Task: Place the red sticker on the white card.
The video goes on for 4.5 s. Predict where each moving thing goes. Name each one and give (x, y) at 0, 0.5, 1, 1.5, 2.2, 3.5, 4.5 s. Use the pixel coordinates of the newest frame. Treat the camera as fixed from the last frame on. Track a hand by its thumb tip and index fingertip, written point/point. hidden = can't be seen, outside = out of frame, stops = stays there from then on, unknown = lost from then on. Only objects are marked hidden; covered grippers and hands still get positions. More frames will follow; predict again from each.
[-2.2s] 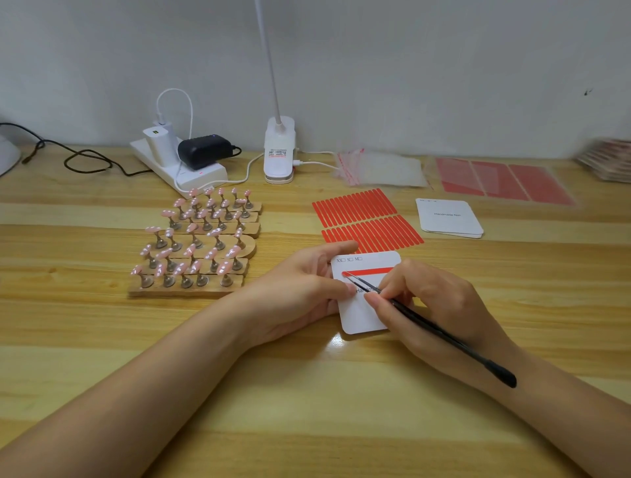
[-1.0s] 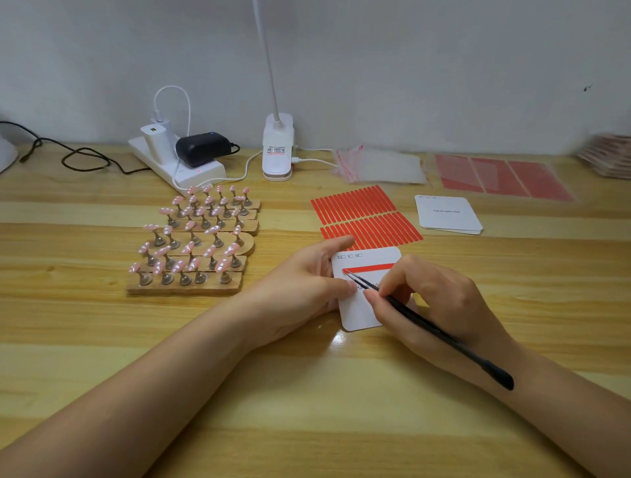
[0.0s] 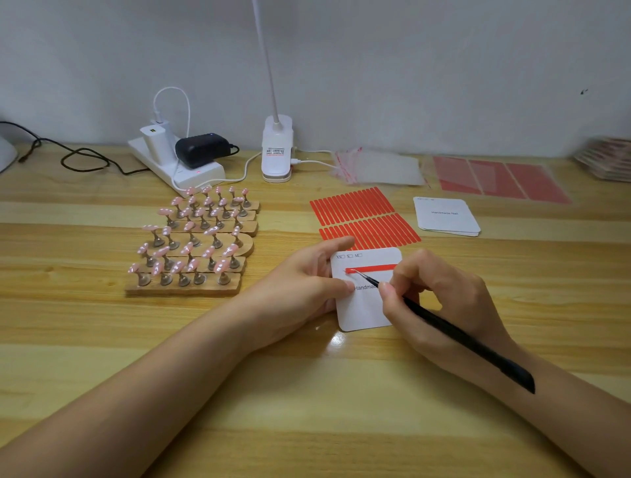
white Handmade Nail card: (369, 289) (366, 291) (357, 299) (356, 301) (357, 309) (361, 289) (364, 279)
black tweezers: (446, 328) (420, 299) (393, 295) (388, 295) (379, 295) (403, 288) (501, 234)
red sticker backing strip: (371, 268) (356, 270) (343, 271) (343, 272) hidden (361, 265) (453, 218)
left hand: (353, 289)/(358, 236) (349, 275)/(366, 239) (339, 278)/(363, 239) (342, 279)/(363, 238) (346, 279)/(374, 238) (348, 274)/(364, 236) (342, 272)/(357, 226)
right hand: (383, 282)/(396, 291) (356, 268)/(370, 261) (344, 271)/(364, 253) (341, 270)/(357, 253) (346, 268)/(353, 255) (364, 266)/(379, 252) (454, 214)/(479, 195)

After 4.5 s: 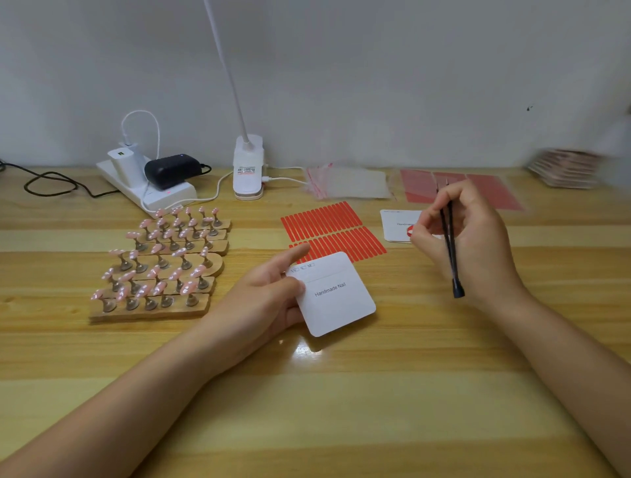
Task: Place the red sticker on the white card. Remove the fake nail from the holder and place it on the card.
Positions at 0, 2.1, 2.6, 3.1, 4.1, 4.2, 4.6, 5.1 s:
white Handmade Nail card: (331, 293) (331, 306) stops
black tweezers: (452, 244) (397, 287) (399, 285) (401, 287) (452, 246) (449, 249) (450, 250) (373, 305)
red sticker backing strip: (410, 231) (463, 227) stops
wooden nail holder strip: (149, 307) (149, 307) (148, 308) (153, 315) (370, 242) (367, 248) (359, 255) (356, 254)
pink fake nail: (97, 295) (97, 295) (93, 298) (94, 310) (334, 225) (333, 230) (328, 236) (324, 238)
pink fake nail: (121, 293) (121, 293) (121, 295) (124, 304) (353, 224) (352, 230) (345, 236) (343, 239)
pink fake nail: (142, 291) (142, 291) (143, 292) (147, 297) (369, 225) (367, 231) (361, 237) (359, 239)
right hand: (411, 227)/(428, 209) (364, 265)/(368, 259) (365, 262)/(370, 259) (363, 269)/(364, 264) (423, 226)/(431, 220) (417, 230)/(425, 226) (421, 224)/(428, 217) (328, 342)/(334, 278)

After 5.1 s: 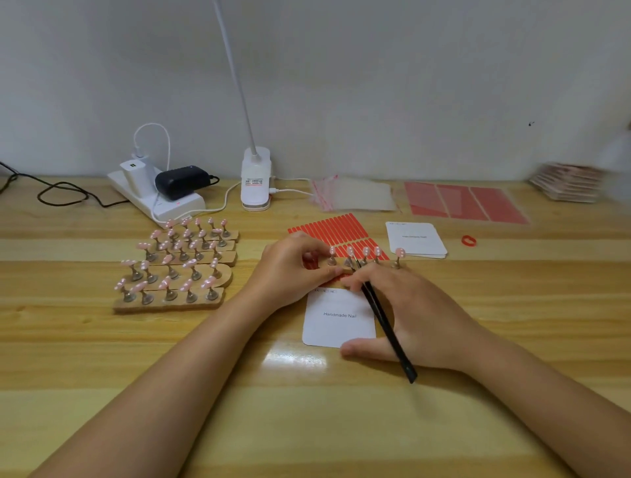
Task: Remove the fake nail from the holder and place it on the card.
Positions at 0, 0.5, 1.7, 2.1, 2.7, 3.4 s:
white Handmade Nail card: (339, 317) (361, 316) (361, 316) (361, 316) (361, 316) (373, 318)
black tweezers: (382, 318) (456, 298) (395, 286) (394, 284) (409, 258) (483, 290)
wooden nail holder strip: (363, 266) (365, 269) (358, 267) (357, 267) (357, 268) (374, 271)
pink fake nail: (332, 250) (333, 251) (333, 251) (333, 249) (341, 240) (398, 266)
left hand: (344, 265)/(335, 248) (340, 259)/(340, 251) (339, 262)/(346, 249) (340, 261)/(345, 254) (339, 260)/(339, 253) (374, 292)/(364, 280)
right hand: (338, 356)/(343, 291) (399, 244)/(368, 237) (344, 267)/(341, 271) (345, 265)/(348, 269) (354, 241)/(356, 249) (411, 270)/(416, 279)

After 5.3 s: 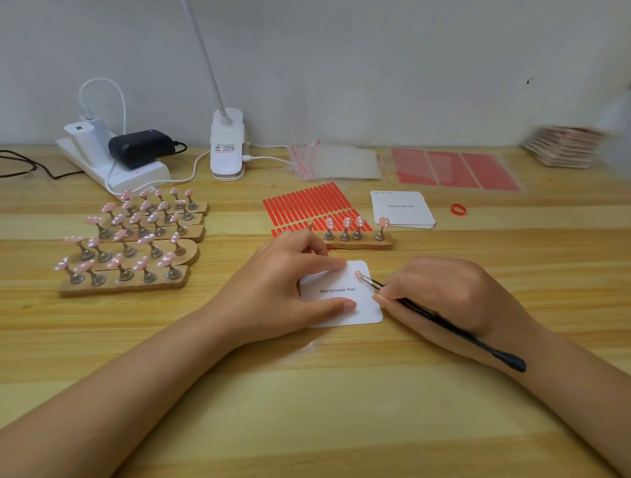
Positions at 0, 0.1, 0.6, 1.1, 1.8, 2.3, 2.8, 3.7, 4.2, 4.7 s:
black tweezers: (442, 322) (442, 323) (471, 285) (424, 288) (425, 285) (429, 296) (433, 297) (458, 277) (457, 290) (456, 288)
left hand: (353, 303)/(352, 261) (353, 304)/(352, 262) (354, 305)/(352, 262) (360, 312)/(357, 266) (356, 310)/(356, 268) (361, 314)/(358, 268) (356, 309)/(356, 266) (355, 310)/(355, 266) (353, 309)/(354, 265) (338, 244)/(324, 232)
right hand: (379, 290)/(387, 299) (378, 292)/(390, 302) (390, 246)/(385, 247) (358, 284)/(363, 270) (360, 280)/(365, 267) (360, 284)/(360, 274) (361, 281)/(363, 269) (380, 276)/(399, 275) (380, 280)/(401, 290) (380, 280)/(402, 288)

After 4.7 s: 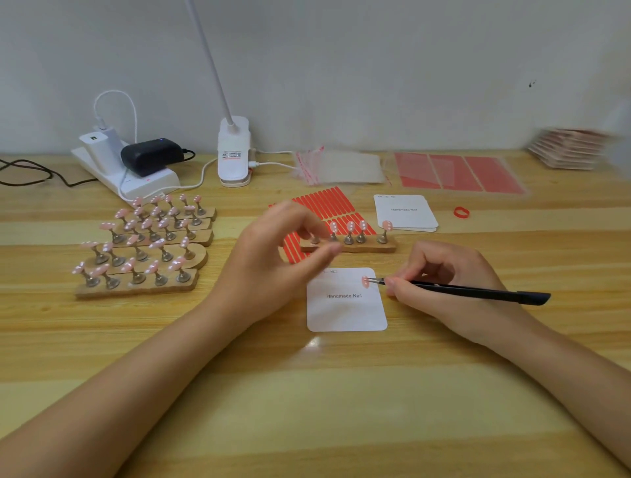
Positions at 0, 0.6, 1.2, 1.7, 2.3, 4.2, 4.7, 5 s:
black tweezers: (458, 290) (469, 273) (414, 258) (414, 255) (421, 244) hidden (434, 339) (431, 343)
pink fake nail: (333, 227) (334, 229) (335, 229) (335, 228) (340, 224) hidden (354, 280) (354, 280)
left hand: (342, 248)/(328, 236) (345, 240)/(335, 241) (343, 238)/(338, 241) (342, 239)/(337, 240) (342, 239)/(335, 241) (353, 299)/(351, 267) stops
right hand: (384, 283)/(404, 291) (387, 262)/(410, 262) (348, 245)/(360, 241) (350, 239)/(359, 242) (354, 223)/(369, 234) unknown

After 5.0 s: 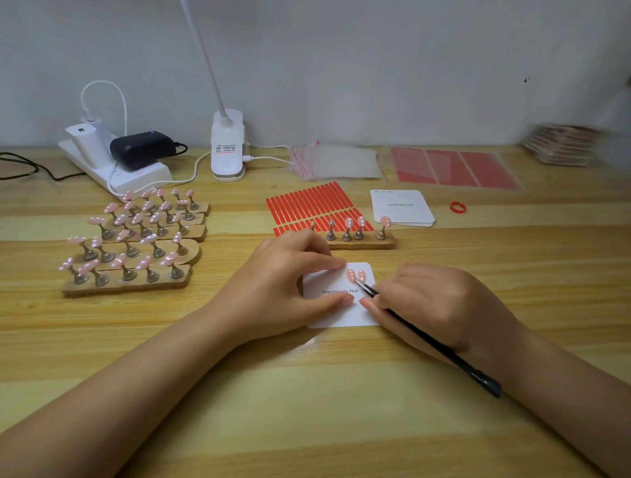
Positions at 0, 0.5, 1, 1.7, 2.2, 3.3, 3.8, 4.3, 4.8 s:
black tweezers: (428, 338) (435, 333) (443, 284) (442, 290) (442, 289) (430, 252) (422, 263) (425, 251) (436, 234)
left hand: (354, 295)/(349, 263) (350, 295)/(348, 262) (350, 296)/(348, 262) (352, 296)/(350, 261) (336, 243)/(326, 213) (356, 234)/(352, 233) (352, 234)/(348, 235) stops
right hand: (369, 289)/(396, 302) (370, 287)/(393, 303) (368, 279)/(383, 282) (366, 278)/(383, 288) (366, 277)/(382, 288) (365, 221)/(378, 229) (362, 226)/(373, 238) (362, 231)/(370, 237) (371, 212)/(388, 225)

